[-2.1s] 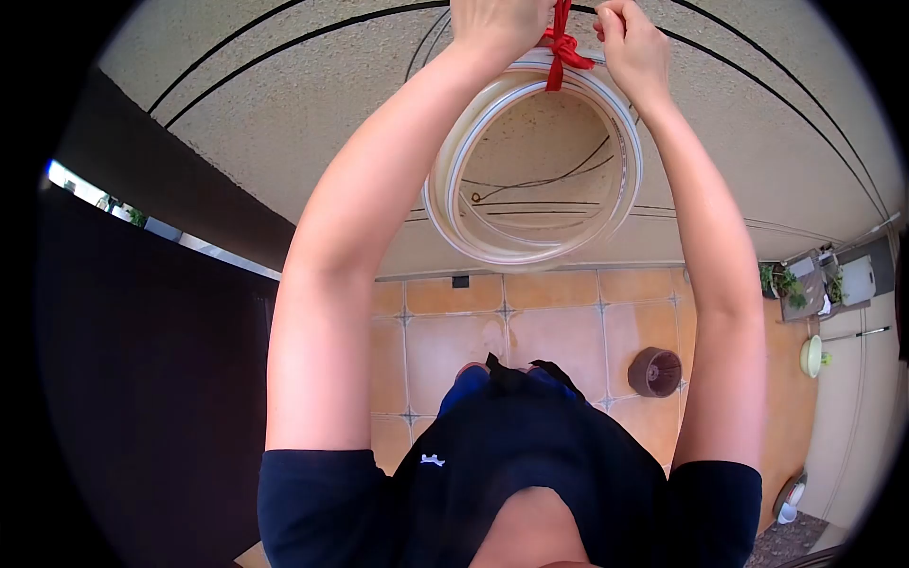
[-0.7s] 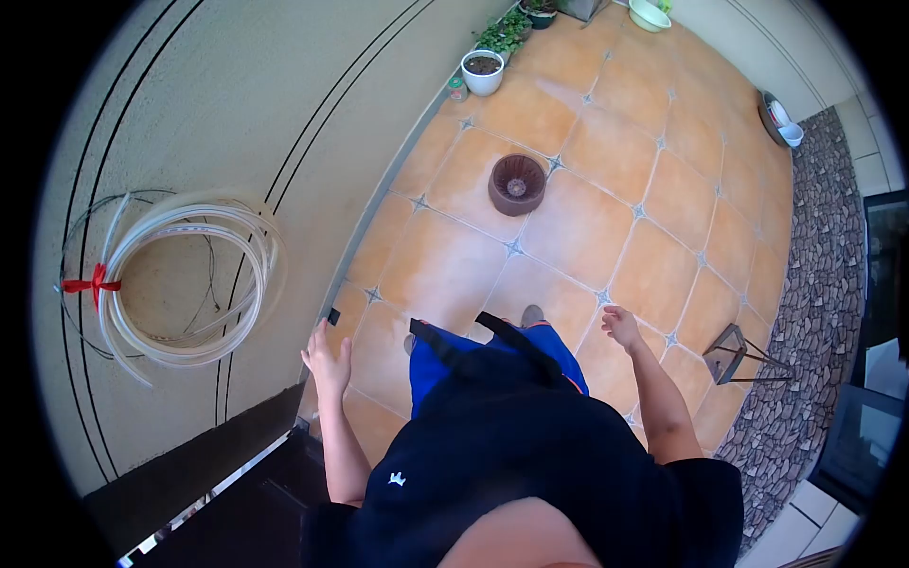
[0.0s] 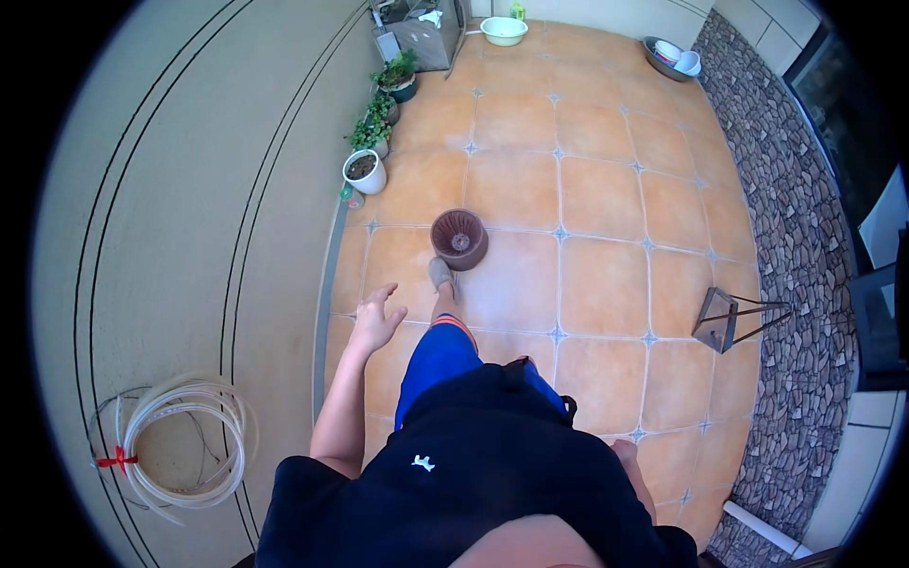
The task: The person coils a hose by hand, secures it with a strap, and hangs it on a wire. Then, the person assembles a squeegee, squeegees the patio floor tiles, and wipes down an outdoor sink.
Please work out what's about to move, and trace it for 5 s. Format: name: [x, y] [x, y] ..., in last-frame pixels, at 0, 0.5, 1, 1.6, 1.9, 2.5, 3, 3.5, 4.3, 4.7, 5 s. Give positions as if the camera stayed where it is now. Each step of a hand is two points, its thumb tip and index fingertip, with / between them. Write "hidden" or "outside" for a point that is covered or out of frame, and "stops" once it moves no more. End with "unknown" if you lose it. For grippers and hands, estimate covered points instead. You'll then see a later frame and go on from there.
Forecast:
left hand: [399, 312]/[389, 289] [383, 270]/[377, 269] [401, 165]/[402, 168] [453, 101]/[453, 109] [452, 69]/[450, 77] [445, 5]/[442, 11] outside/[538, 2] outside outside outside outside
right hand: [615, 440]/[615, 440] [601, 280]/[600, 279] [633, 254]/[631, 257] [599, 31]/[599, 32] outside outside outside [451, 1]/[453, 3] outside outside outside

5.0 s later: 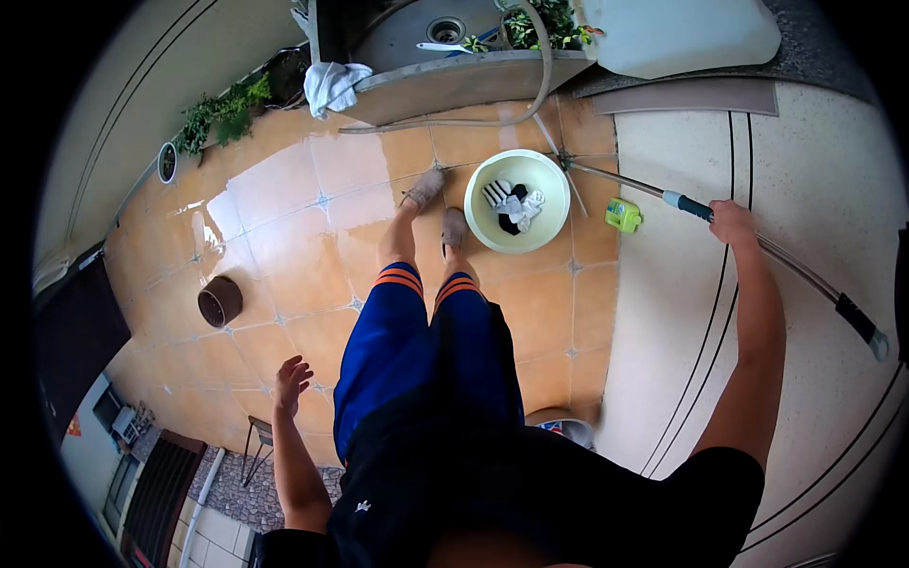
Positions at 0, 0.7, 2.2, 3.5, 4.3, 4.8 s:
long-handled floor squeegee: [679, 200] [644, 233] [280, 330] [168, 324] [205, 247] [153, 285]
left hand: [302, 364]/[300, 357] [298, 313]/[298, 303] [186, 482]/[180, 475] [116, 433]/[117, 424] [121, 370]/[124, 368] [102, 404]/[102, 396]
right hand: [718, 225]/[716, 218] [662, 267]/[668, 256] [275, 372]/[274, 366] [165, 333]/[171, 329] [214, 253]/[219, 248] [155, 303]/[161, 293]

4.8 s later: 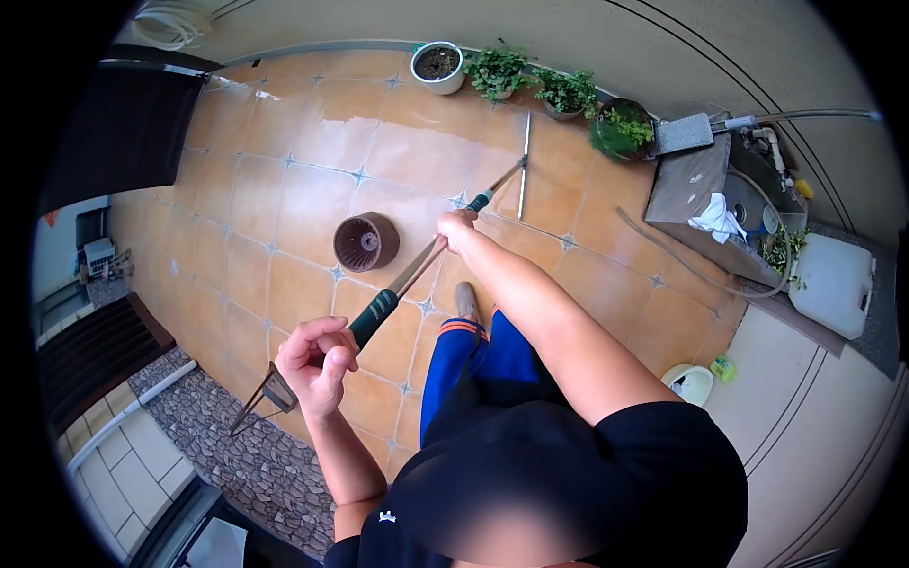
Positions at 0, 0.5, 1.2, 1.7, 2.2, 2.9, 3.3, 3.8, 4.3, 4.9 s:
long-handled floor squeegee: [479, 203] [444, 202] [243, 157] [276, 190] [212, 185] [172, 113] [207, 82] [180, 91] [136, 109] [118, 123]
left hand: [341, 344]/[339, 320] [248, 254]/[266, 244] [134, 233]/[142, 223] [161, 229]/[168, 225] [143, 181]/[150, 179] [109, 141]/[115, 134] [144, 112]/[149, 109] [119, 128]/[124, 125] [88, 144]/[92, 138] [107, 135]/[107, 128]
right hand: [447, 221]/[462, 217] [444, 214]/[449, 213] [268, 178]/[284, 173] [320, 207]/[332, 204] [255, 186]/[258, 184] [202, 120]/[204, 119] [239, 98]/[242, 99] [193, 109]/[209, 106] [155, 118]/[157, 119] [134, 125]/[134, 126]

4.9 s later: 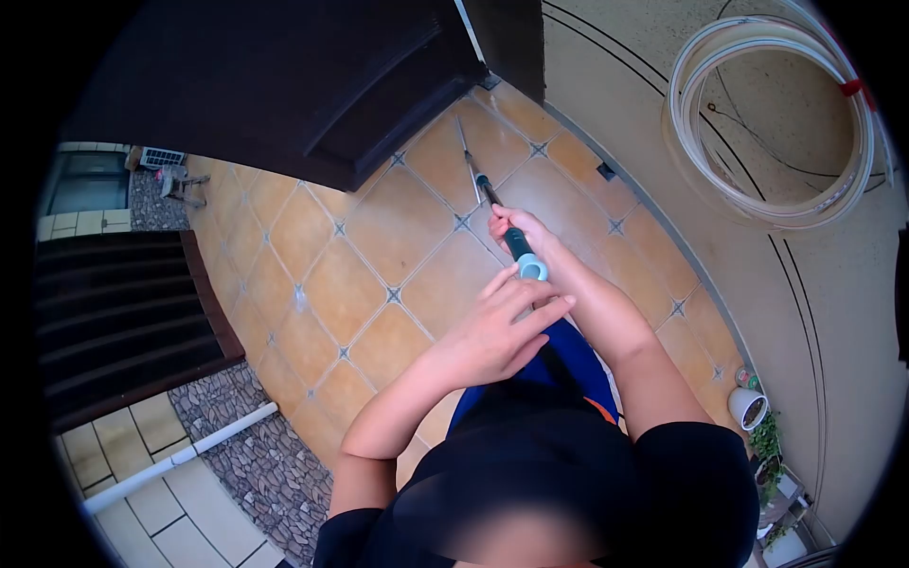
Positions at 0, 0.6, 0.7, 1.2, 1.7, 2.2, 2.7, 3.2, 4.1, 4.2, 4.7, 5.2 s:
long-handled floor squeegee: [484, 185] [541, 158] [538, 175] [554, 252] [537, 290] [537, 283] [631, 281] [637, 422] [643, 296] [627, 265] [566, 156] [560, 85]
left hand: [542, 332]/[566, 307] [447, 272]/[458, 251] [439, 275]/[451, 255] [402, 317]/[415, 299] [423, 358]/[434, 340] [407, 365]/[409, 342] [444, 363]/[452, 338] [587, 558]/[642, 551] [555, 274]/[558, 262] [524, 235]/[525, 223] [454, 108]/[459, 96] [465, 50]/[481, 46]
right hand: [492, 207]/[496, 217] [577, 209]/[569, 211] [574, 233]/[565, 234] [581, 330]/[571, 329] [560, 369]/[558, 376] [599, 339]/[594, 349] [667, 343]/[669, 342] [652, 466]/[639, 468] [596, 275]/[596, 275] [574, 246]/[574, 247] [526, 148]/[526, 151] [552, 93]/[550, 93]

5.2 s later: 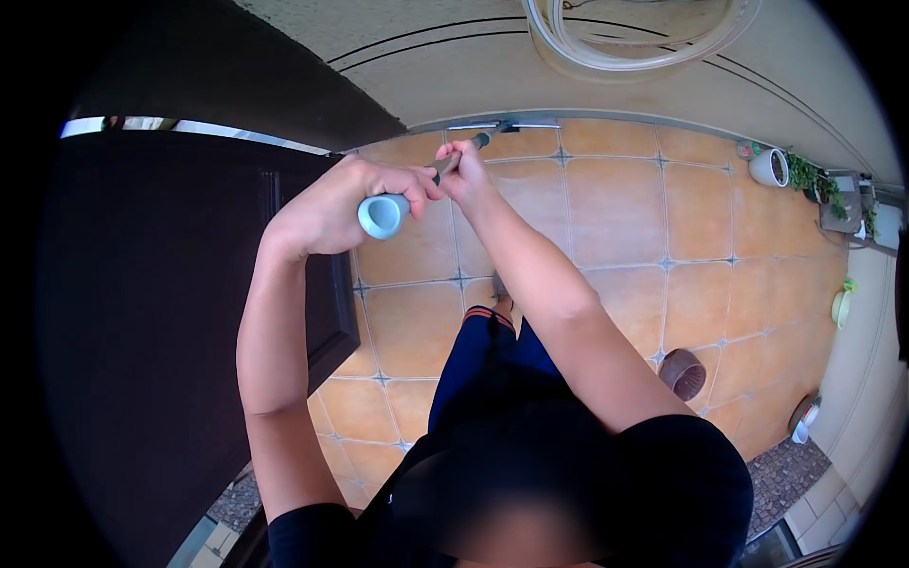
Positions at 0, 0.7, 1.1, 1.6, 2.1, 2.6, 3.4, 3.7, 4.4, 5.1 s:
long-handled floor squeegee: [479, 142] [350, 238] [379, 221] [337, 228] [354, 209] [487, 220] [592, 271] [596, 228] [584, 165] [645, 207]
left hand: [392, 233]/[406, 215] [446, 275]/[424, 279] [483, 267]/[464, 277] [394, 268]/[378, 285] [435, 235]/[413, 241] [643, 315]/[626, 309] [739, 393]/[759, 371] [629, 358]/[644, 331] [464, 345]/[455, 325] [452, 334]/[444, 310]
right hand: [453, 142]/[452, 143] [363, 244]/[367, 249] [398, 221]/[400, 227] [354, 234]/[358, 235] [379, 199]/[381, 205] [511, 214]/[505, 220] [614, 268]/[617, 273] [650, 227]/[646, 225] [642, 190]/[631, 167] [644, 226]/[646, 226]

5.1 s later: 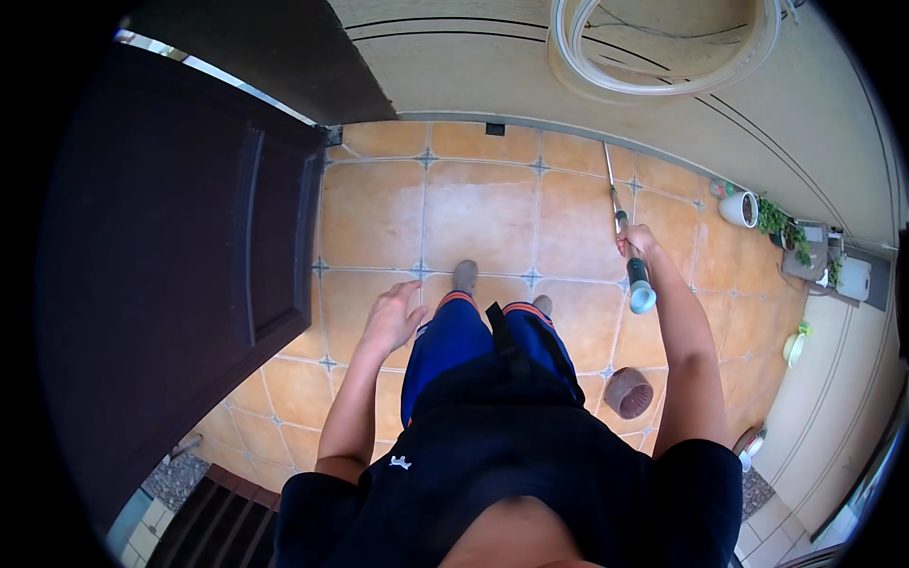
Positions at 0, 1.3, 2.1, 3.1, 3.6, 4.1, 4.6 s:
long-handled floor squeegee: [621, 217] [517, 208] [521, 173] [676, 232] [752, 326] [817, 333] [852, 345]
left hand: [424, 309]/[418, 284] [388, 318]/[383, 295] [388, 320]/[381, 299] [544, 313]/[538, 287] [762, 353]/[769, 336] [825, 371]/[834, 368] [852, 337]/[859, 338]
right hand: [617, 234]/[619, 235] [530, 239]/[533, 236] [594, 171]/[607, 165] [708, 267]/[711, 265] [751, 355]/[751, 351] [797, 329]/[798, 325] [804, 370]/[805, 368]

